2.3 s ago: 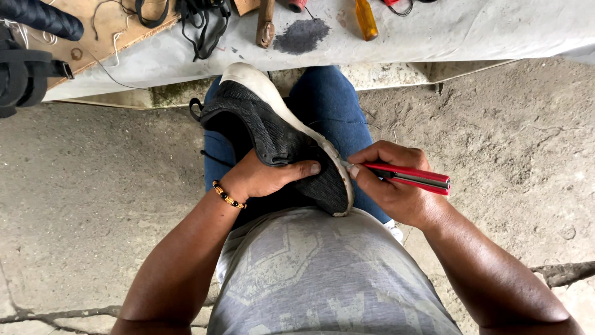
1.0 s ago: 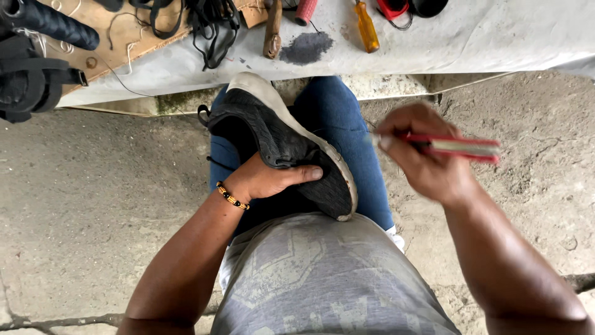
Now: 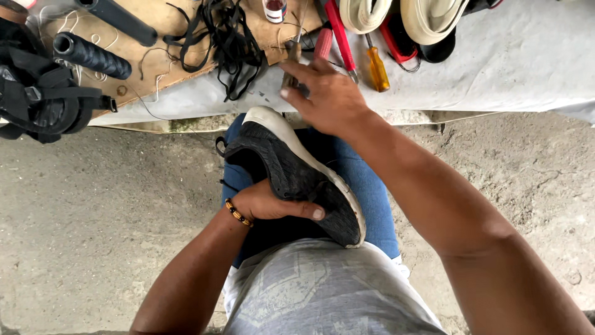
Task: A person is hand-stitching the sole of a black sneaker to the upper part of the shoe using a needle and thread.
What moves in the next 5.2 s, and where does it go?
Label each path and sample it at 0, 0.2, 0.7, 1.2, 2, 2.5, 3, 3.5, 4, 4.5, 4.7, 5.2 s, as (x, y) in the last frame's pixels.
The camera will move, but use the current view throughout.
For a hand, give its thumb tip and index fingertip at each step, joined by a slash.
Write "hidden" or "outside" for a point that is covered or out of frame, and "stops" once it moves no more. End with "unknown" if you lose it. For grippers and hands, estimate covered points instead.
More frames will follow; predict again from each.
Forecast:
black sneaker with white sole: (293, 175) (293, 174) (290, 164) (287, 166) (286, 167) (287, 168) (291, 166) (291, 163) (318, 178) (315, 180) stops
wooden-handled stitching awl: (292, 61) (296, 63) (401, 190) (394, 212) (391, 212) (387, 203) (374, 206) (364, 201) (409, 189) (408, 190) stops
left hand: (320, 212)/(327, 199) (313, 216)/(325, 202) (320, 204)/(322, 190) (319, 208)/(327, 193) (318, 210)/(329, 194) (315, 211)/(325, 196) (321, 209)/(325, 189) (323, 203)/(324, 186) (325, 185)/(320, 183) (243, 175)/(245, 151) (252, 176)/(251, 176) (275, 167)/(275, 177)
right hand: (284, 89)/(286, 63) (274, 86)/(291, 70) (405, 197)/(384, 184) (392, 221)/(371, 201) (393, 220)/(369, 202) (391, 208)/(364, 196) (379, 205)/(354, 199) (361, 212)/(341, 200) (403, 191)/(377, 189) (402, 194)/(380, 188) (402, 197)/(381, 189) (395, 197)/(378, 188)

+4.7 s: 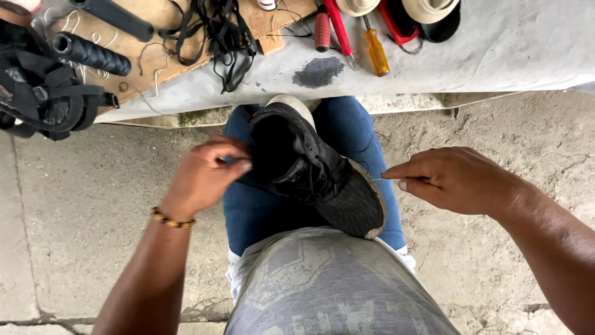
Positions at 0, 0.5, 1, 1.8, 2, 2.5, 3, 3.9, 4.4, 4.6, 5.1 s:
wooden-handled stitching awl: (412, 179) (410, 179) (406, 188) (397, 187) (392, 179) (396, 176) (408, 178) (408, 189) (407, 185) (408, 184) (425, 170)
black stitching thread: (363, 166) (364, 163) hidden hidden hidden hidden (367, 166) (361, 172) (364, 177) (365, 178) (369, 183)
left hand: (251, 165)/(251, 165) (275, 156)/(276, 166) (325, 176)/(335, 163) (322, 167)/(323, 156) (316, 168)/(316, 158) (298, 163)/(295, 156) (243, 146)/(252, 150) (302, 169)/(315, 158) (288, 179)/(298, 169) (289, 177)/(297, 167) (298, 166)/(306, 157)
right hand: (405, 183)/(383, 175) (397, 182)/(380, 174) (394, 190)/(381, 181) (380, 192)/(382, 189) (376, 186)/(375, 186) (377, 200)/(381, 194) (394, 176)/(384, 176) (401, 191)/(378, 182) (399, 191)/(380, 183) (403, 195)/(383, 182) (378, 195)/(415, 188)

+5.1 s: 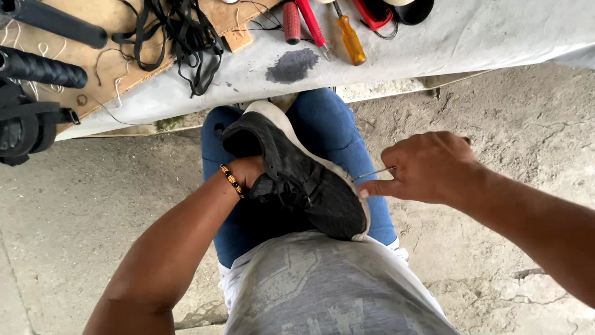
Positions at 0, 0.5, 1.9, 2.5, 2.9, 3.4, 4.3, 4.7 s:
wooden-handled stitching awl: (404, 166) (429, 184) (390, 178) (407, 180) (484, 159) (422, 193) (375, 189) (418, 184)
black stitching thread: (351, 180) (381, 170) (351, 178) (359, 182) (355, 177) (366, 184) (353, 180) (369, 154)
left hand: (278, 170)/(285, 160) (278, 174)/(283, 164) (228, 149)/(219, 165) (206, 153)/(198, 164) (248, 163)/(255, 156) (259, 173)/(264, 167) (243, 161)/(208, 173) (275, 157)/(271, 153)
right hand: (360, 195)/(396, 184) (436, 153)/(428, 183) (375, 179)/(361, 184) (392, 184)/(381, 180) (512, 129)/(512, 71) (430, 171)/(423, 195) (346, 199)/(363, 196) (389, 187)/(400, 167)

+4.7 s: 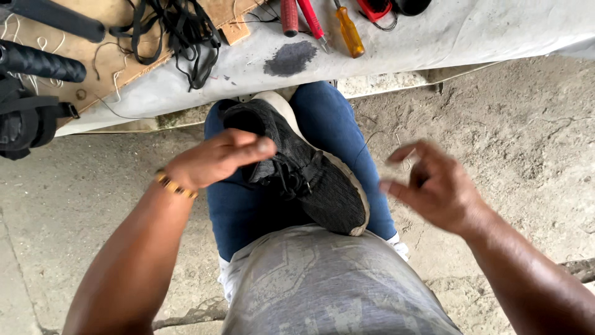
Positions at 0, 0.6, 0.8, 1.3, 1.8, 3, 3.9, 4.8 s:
black sneaker with white sole: (297, 165) (291, 158) (278, 152) (279, 157) (278, 158) (276, 162) (272, 152) (293, 164)
wooden-handled stitching awl: (418, 172) (389, 187) (402, 175) (386, 194) (384, 190) (381, 192) (361, 184) (395, 166)
left hand: (275, 146)/(271, 143) (311, 189)/(327, 166) (318, 190)/(321, 170) (297, 190)/(313, 175) (297, 190)/(314, 174) (318, 204)/(332, 187) (333, 188)/(330, 173) (204, 149)/(201, 151)
right hand: (389, 175)/(401, 156) (396, 168)/(388, 154) (403, 169)/(385, 156) (386, 197)/(360, 180) (385, 194)/(358, 177) (385, 196)/(354, 185) (355, 189)/(336, 186) (382, 172)/(362, 169)

